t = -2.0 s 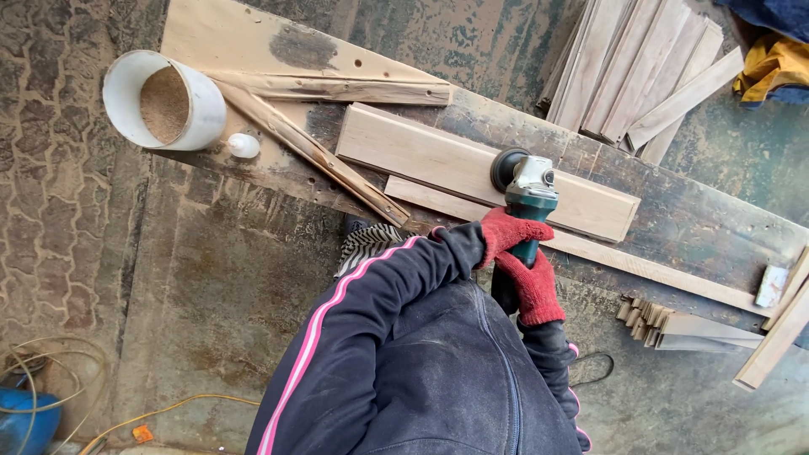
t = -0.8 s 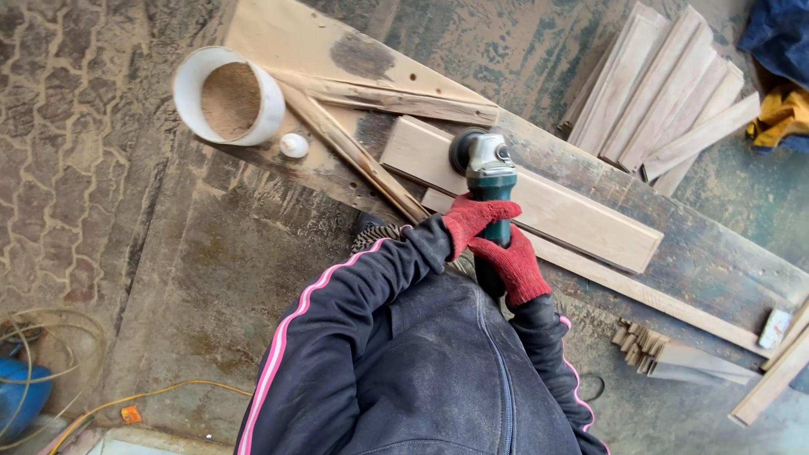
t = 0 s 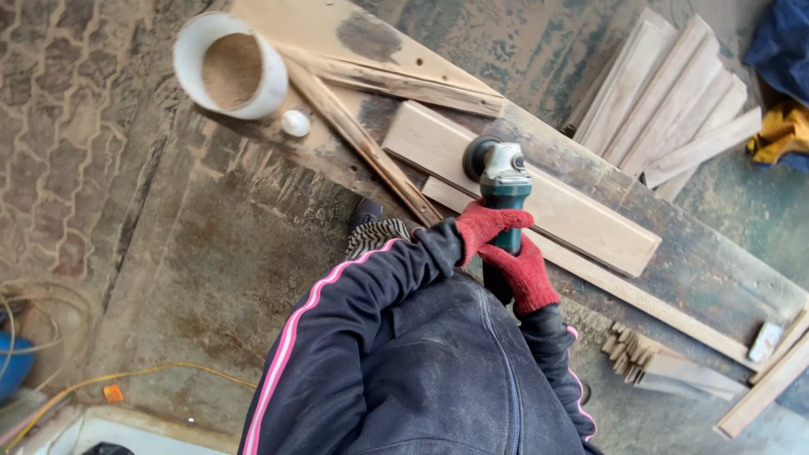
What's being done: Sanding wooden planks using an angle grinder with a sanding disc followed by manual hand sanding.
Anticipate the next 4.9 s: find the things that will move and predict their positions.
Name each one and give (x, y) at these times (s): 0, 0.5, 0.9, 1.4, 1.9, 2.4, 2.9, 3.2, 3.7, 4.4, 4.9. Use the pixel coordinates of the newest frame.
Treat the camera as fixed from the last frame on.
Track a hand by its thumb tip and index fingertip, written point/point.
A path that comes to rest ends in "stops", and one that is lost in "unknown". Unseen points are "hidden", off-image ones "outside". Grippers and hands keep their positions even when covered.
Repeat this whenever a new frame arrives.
teal angle grinder with sanding disc: (502, 205) (449, 188) (505, 214) (453, 188) (467, 202) (460, 192) (545, 230) (532, 222) (448, 180) (534, 227) (494, 208)
left hand: (527, 220)/(509, 209) (475, 198)/(459, 189) (527, 230)/(511, 220) (477, 195)/(462, 191) (496, 211)/(479, 205) (482, 198)/(465, 195) (564, 248)/(548, 234) (551, 241)/(536, 227) (471, 190)/(454, 183) (552, 252)/(538, 238) (507, 228)/(495, 221)
right hand: (471, 250)/(491, 246) (425, 240)/(450, 228) (477, 262)/(498, 256) (430, 241)/(455, 228) (446, 253)/(470, 240) (436, 244)/(460, 229) (507, 266)/(525, 268) (499, 262)/(516, 261) (426, 232)/(451, 220) (497, 257)/(512, 261) (471, 248)/(489, 244)

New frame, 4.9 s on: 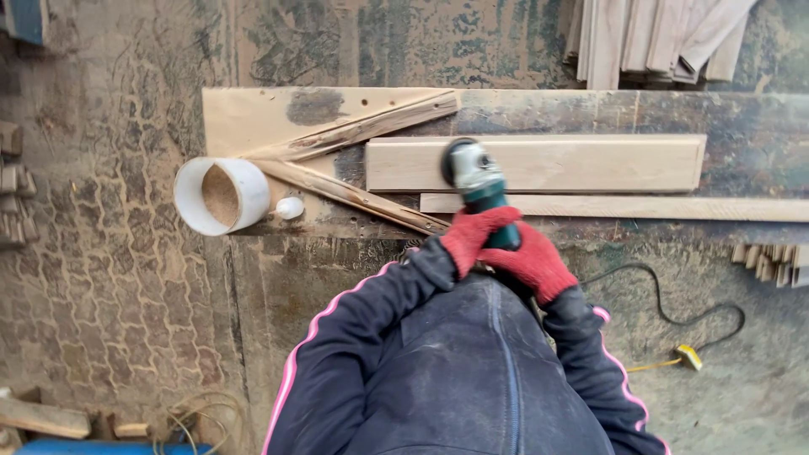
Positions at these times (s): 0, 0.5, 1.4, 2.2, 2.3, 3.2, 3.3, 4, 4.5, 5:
teal angle grinder with sanding disc: (487, 202) (515, 215) (583, 213) (655, 191) (621, 195) (682, 193) (643, 196) (679, 187) (579, 186) (639, 184)
left hand: (511, 213)/(501, 207) (544, 214)/(508, 210) (492, 138)/(479, 134) (489, 131)/(472, 138) (487, 131)/(471, 136) (480, 133)/(467, 136) stops
right hand: (475, 259)/(498, 239) (514, 268)/(530, 243) (570, 251)/(589, 221) (621, 207)/(648, 198) (599, 216)/(623, 201) (646, 207)/(672, 197) (617, 214)/(641, 197) (635, 198)/(661, 191) (564, 207)/(584, 183) (602, 198)/(630, 187)

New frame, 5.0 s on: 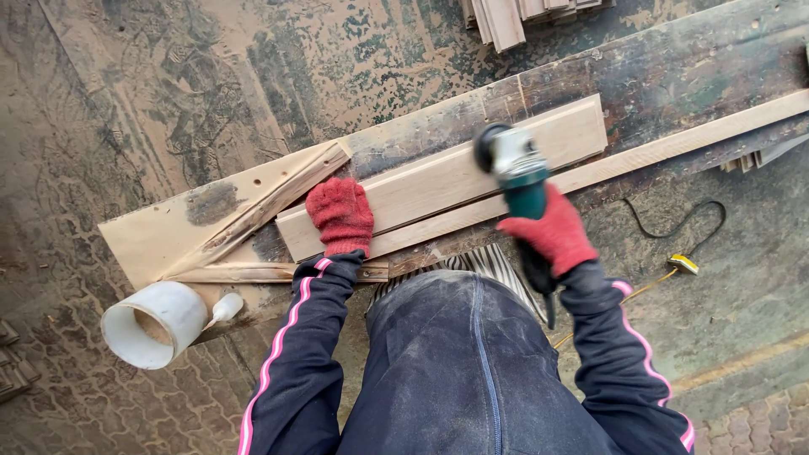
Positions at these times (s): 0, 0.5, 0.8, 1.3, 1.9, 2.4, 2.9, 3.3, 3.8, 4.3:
teal angle grinder with sanding disc: (525, 195) (541, 194) (479, 212) (566, 183) (490, 212) (633, 171) (500, 232) (608, 198) (553, 210) (534, 201)
right hand: (490, 228)/(522, 193) (506, 224)/(536, 195) (459, 247)/(486, 204) (523, 207)/(557, 184) (475, 246)/(496, 201) (591, 192)/(624, 172) (486, 264)/(509, 219) (566, 225)/(596, 198) (521, 244)/(551, 209) (506, 235)/(532, 199)

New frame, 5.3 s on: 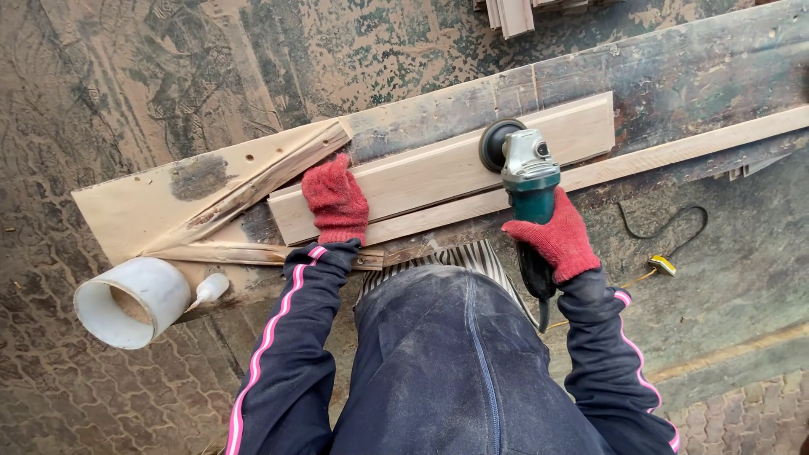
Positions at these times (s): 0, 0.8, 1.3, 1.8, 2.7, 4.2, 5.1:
teal angle grinder with sanding disc: (531, 198) (625, 162) (558, 190) (490, 219) (504, 209) (431, 228) (601, 196)
left hand: (350, 173)/(348, 155) (366, 169)/(357, 171) (362, 167)/(355, 165) (356, 176)/(354, 171) (354, 177)/(345, 168) (339, 187)/(337, 157) (353, 179)/(345, 174)
right hand: (496, 226)/(529, 193) (582, 185)/(612, 166) (518, 220)/(554, 186) (467, 251)/(495, 208) (468, 242)/(504, 205) (421, 261)/(440, 207) (561, 221)/(593, 191)

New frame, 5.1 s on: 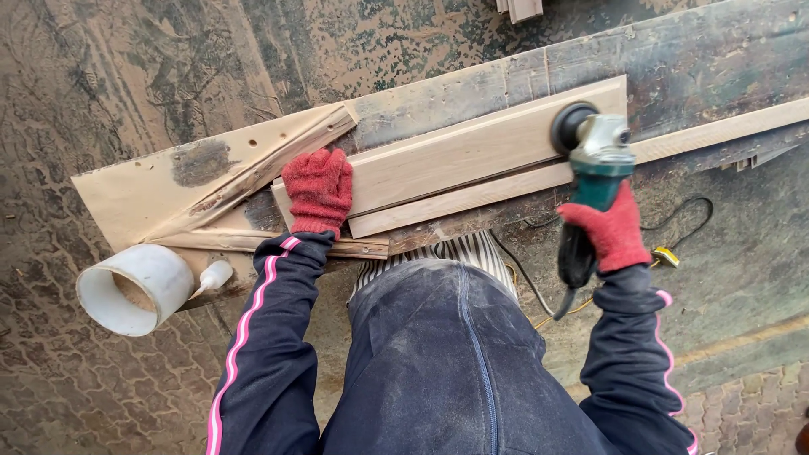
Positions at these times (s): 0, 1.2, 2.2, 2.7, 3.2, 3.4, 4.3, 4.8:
teal angle grinder with sanding disc: (597, 183) (579, 169) (492, 212) (645, 144) (459, 209) (466, 206) (409, 225) (487, 197)
left hand: (343, 168)/(335, 163) (346, 167)/(339, 160) (345, 168)/(337, 159) (346, 165)/(339, 157) (346, 169)/(340, 163) (345, 170)/(340, 164) (309, 172)/(310, 144) (321, 174)/(331, 160)
right hand: (556, 209)/(588, 178) (537, 197)/(571, 165) (475, 244)/(499, 193) (596, 166)/(629, 146) (448, 241)/(463, 189) (454, 239)/(469, 188) (399, 261)/(419, 203) (445, 232)/(482, 194)

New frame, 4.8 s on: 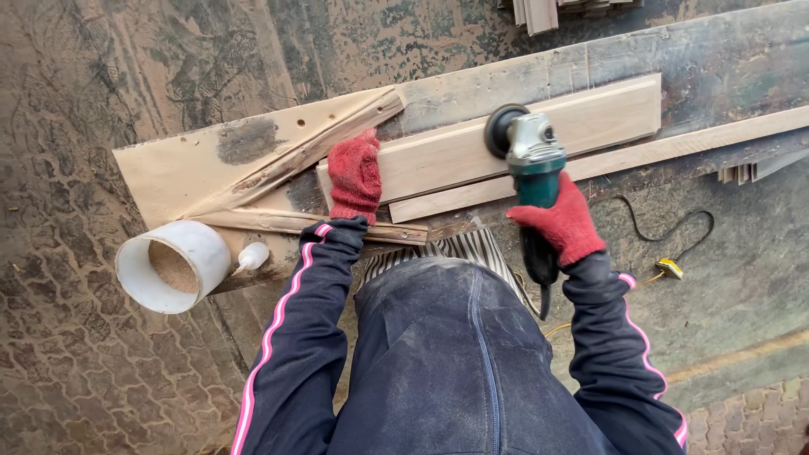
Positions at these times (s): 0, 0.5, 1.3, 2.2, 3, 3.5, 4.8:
teal angle grinder with sanding disc: (537, 182) (541, 206) (808, 299) outside (746, 79) (778, 72) (753, 137)
left hand: (373, 154)/(381, 144) (379, 153)/(386, 146) (691, 278)/(694, 237) outside/(792, 188) (664, 115)/(636, 116) (734, 93)/(680, 109) (381, 138)/(351, 133)
right hand: (495, 214)/(529, 181) (497, 231)/(522, 190) (692, 292)/(697, 254) (803, 252)/(772, 224) (697, 124)/(743, 89) (694, 127)/(736, 92) unknown

